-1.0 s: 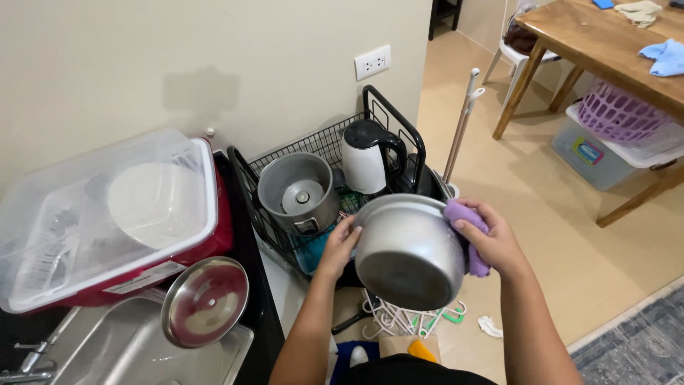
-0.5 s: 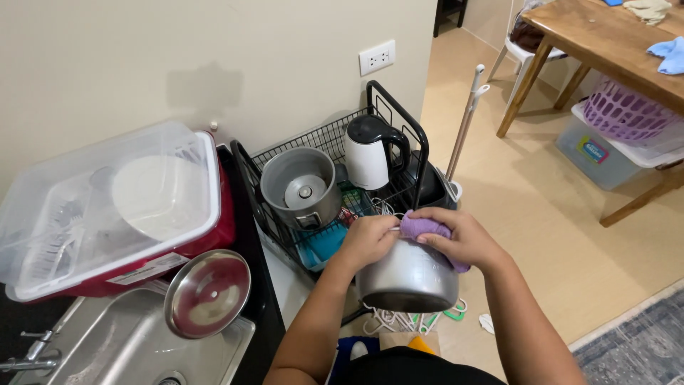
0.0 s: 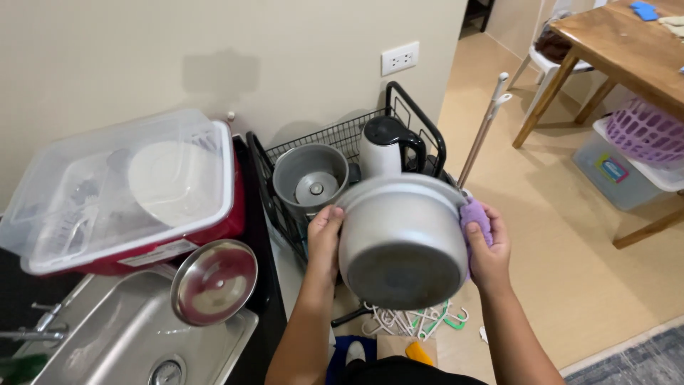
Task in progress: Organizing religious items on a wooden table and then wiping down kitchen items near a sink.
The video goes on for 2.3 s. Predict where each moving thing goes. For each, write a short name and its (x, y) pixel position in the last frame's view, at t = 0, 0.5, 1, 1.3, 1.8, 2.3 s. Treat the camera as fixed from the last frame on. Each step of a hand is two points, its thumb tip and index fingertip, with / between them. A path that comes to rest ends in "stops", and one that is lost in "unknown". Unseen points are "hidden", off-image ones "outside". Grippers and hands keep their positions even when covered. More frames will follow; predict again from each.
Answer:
silver metal inner pot: (403, 243) (355, 238) (271, 266) (229, 286) (216, 291) (234, 289)
purple cloth: (476, 225) (415, 256) (335, 260) (294, 269) (275, 267) (288, 274)
left hand: (341, 207)/(348, 209) (304, 264)/(312, 259) (221, 303)/(224, 296) (186, 336)/(191, 327) (178, 338)/(180, 328) (199, 338)/(201, 324)
right hand: (474, 221)/(481, 203) (407, 234)/(413, 218) (315, 261)/(318, 240) (275, 270)/(277, 248) (259, 271)/(264, 250) (269, 257)/(280, 249)

